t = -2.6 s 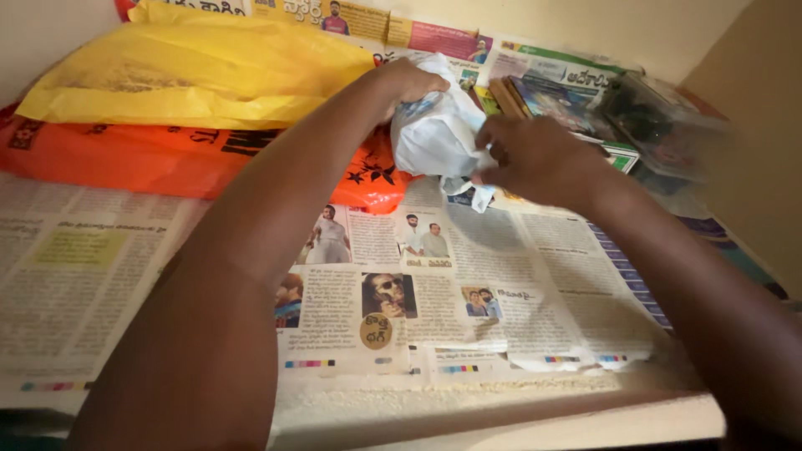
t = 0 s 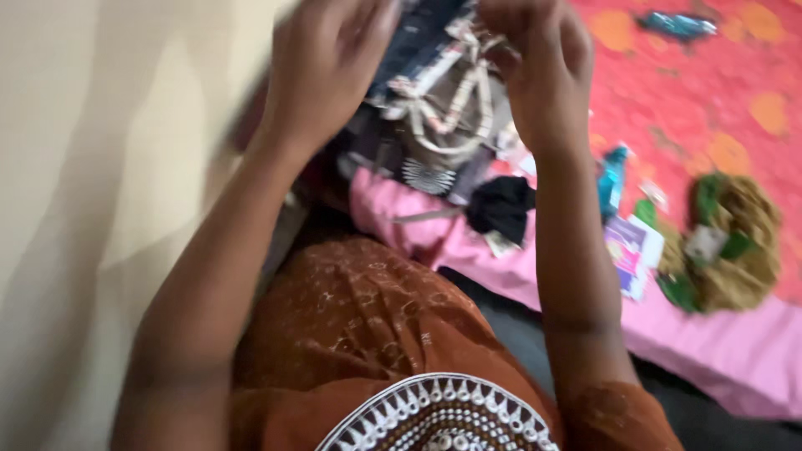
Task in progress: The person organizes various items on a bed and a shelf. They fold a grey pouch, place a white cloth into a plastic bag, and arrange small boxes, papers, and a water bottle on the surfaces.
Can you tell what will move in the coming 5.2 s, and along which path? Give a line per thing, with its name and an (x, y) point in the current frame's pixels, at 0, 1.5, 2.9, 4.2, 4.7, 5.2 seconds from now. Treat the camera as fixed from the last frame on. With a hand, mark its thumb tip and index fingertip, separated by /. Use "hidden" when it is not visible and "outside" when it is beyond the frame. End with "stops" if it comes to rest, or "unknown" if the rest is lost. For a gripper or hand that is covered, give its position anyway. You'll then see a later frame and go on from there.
black cloth: (501, 207) (497, 222) (517, 238) (531, 218) stops
small clear plastic pouch: hidden hidden hidden (580, 181) (586, 163) (606, 156)
small gold item in clear wrapper: hidden (535, 169) (563, 167) (657, 204) (641, 192) (657, 187)
left hand: (388, 63)/(383, 46) (492, 229)/(489, 227) (519, 217)/(508, 212) (578, 185)/(584, 191) (601, 180)/(603, 189) (620, 176)/(610, 189)
right hand: (559, 14)/(516, 24) (523, 220)/(520, 220) (552, 179)/(555, 170) (640, 215)/(652, 206) (646, 208)/(659, 202) (661, 208)/(663, 203)

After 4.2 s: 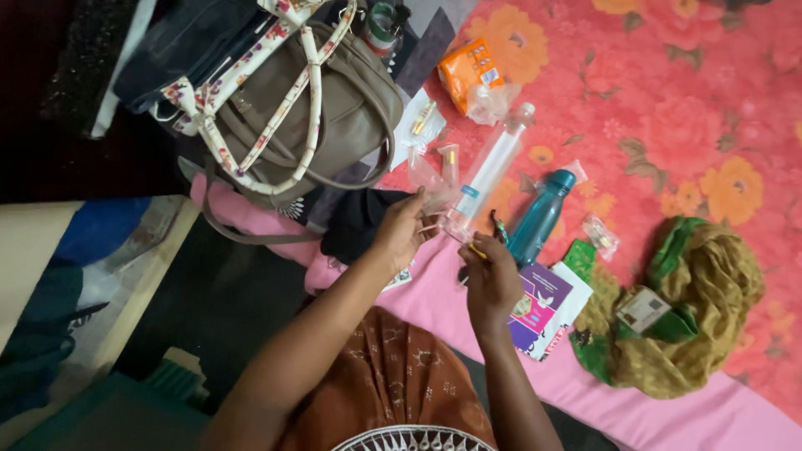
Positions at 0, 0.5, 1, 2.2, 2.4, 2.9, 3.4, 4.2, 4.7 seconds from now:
small clear plastic pouch: (430, 183) (397, 175) (389, 180) (382, 250) (383, 256) (376, 267) (375, 254) (382, 290) (398, 261)
small gold item in clear wrapper: (471, 247) (434, 237) (428, 245) (399, 258) (409, 264) (435, 279) (464, 297) (358, 252) (397, 268)
left hand: (421, 189)/(438, 195) (412, 202)/(425, 209) (403, 212)/(405, 224) (387, 293)/(401, 228) (392, 300)/(400, 237) (388, 310)/(397, 248) (389, 276)/(397, 233) (388, 237)/(410, 265) (387, 256)/(420, 226)
right hand: (469, 249)/(482, 241) (441, 258)/(454, 254) (451, 266)/(459, 256) (404, 251)/(411, 249) (403, 251)/(408, 256) (408, 261)/(396, 267) (487, 251)/(494, 248) (390, 281)/(383, 230) (422, 247)/(433, 236)

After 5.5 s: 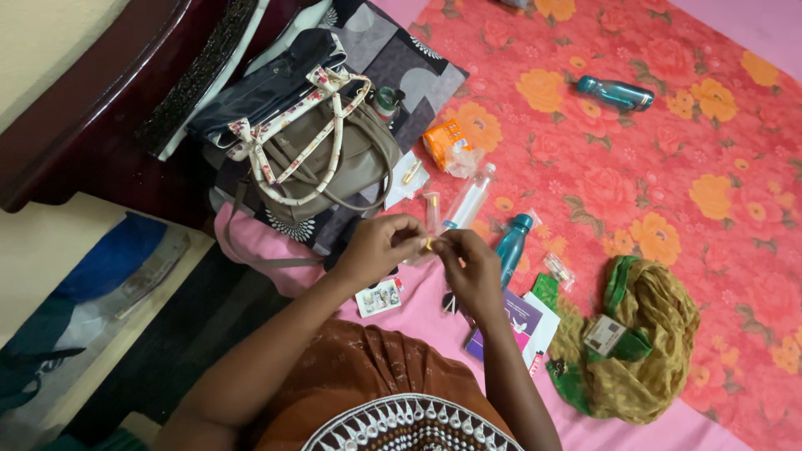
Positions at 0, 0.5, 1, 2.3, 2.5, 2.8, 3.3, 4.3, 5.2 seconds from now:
small clear plastic pouch: (420, 248) (427, 246) (404, 218) (403, 187) (397, 184) (389, 159) (295, 154) outside outside
small gold item in clear wrapper: (429, 243) (431, 243) (402, 220) (404, 184) (397, 181) (368, 175) (294, 159) hidden hidden
small gold-capped tube in clear wrapper: (432, 210) (432, 210) (432, 210) (428, 193) (427, 184) (414, 158) (313, 151) hidden hidden
left hand: (424, 240)/(422, 235) (419, 242)/(418, 239) (398, 212)/(397, 209) (404, 166)/(409, 177) (396, 164)/(401, 171) (399, 154)/(409, 160) (272, 137)/(274, 121) outside outside
right hand: (436, 244)/(442, 239) (435, 248)/(439, 240) (418, 217)/(414, 211) (426, 197)/(430, 180) (425, 181)/(431, 167) (404, 158)/(409, 136) (290, 171)/(296, 124) unknown

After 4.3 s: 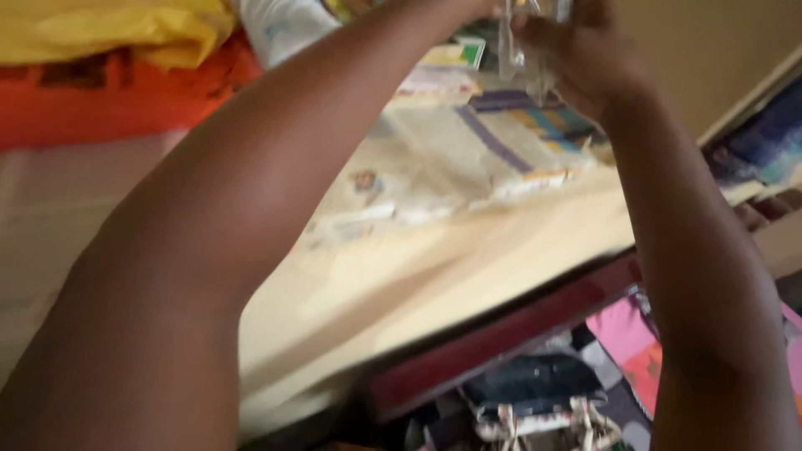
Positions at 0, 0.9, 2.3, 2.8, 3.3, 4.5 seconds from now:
small clear plastic pouch: (524, 44) outside (467, 29) hidden hidden hidden
left hand: (499, 12)/(488, 8) (462, 7)/outside (450, 39)/(451, 28) (506, 71)/(503, 59) unknown
right hand: (519, 22)/outside (472, 10)/outside (488, 35)/(479, 23) unknown

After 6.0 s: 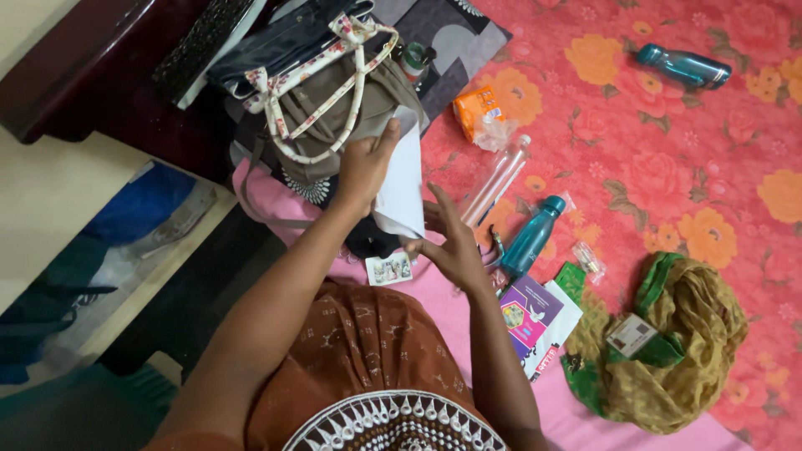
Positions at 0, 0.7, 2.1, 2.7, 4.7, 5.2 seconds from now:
folded white handwritten paper: (400, 175) (412, 180) (338, 195) (449, 233) hidden hidden
left hand: (394, 123)/(380, 167) (376, 124)/(383, 146) (273, 116)/(279, 112) (455, 233)/(452, 218) unknown
right hand: (411, 239)/(437, 182) (481, 185)/(484, 175) (409, 255)/(410, 253) (483, 241)/(468, 227) unknown

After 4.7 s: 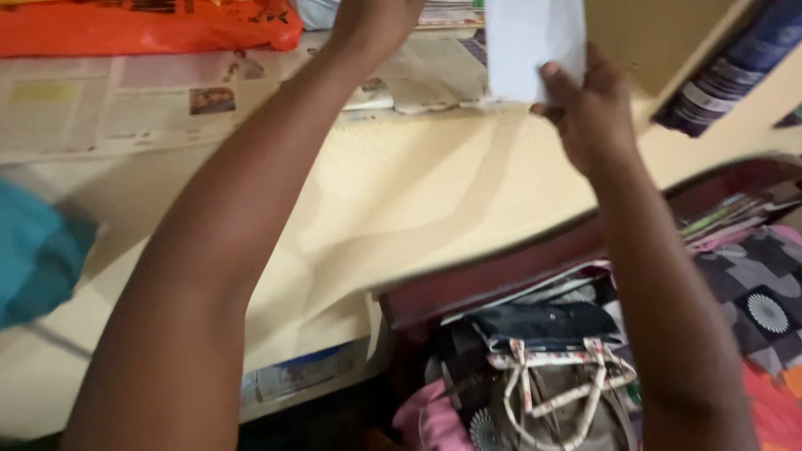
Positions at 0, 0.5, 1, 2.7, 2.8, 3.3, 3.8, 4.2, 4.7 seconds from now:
folded white handwritten paper: (535, 44) outside outside hidden hidden hidden hidden hidden hidden
right hand: (552, 62)/(560, 32) outside outside (440, 389)/(446, 380) (428, 444)/(435, 432) outside outside outside outside

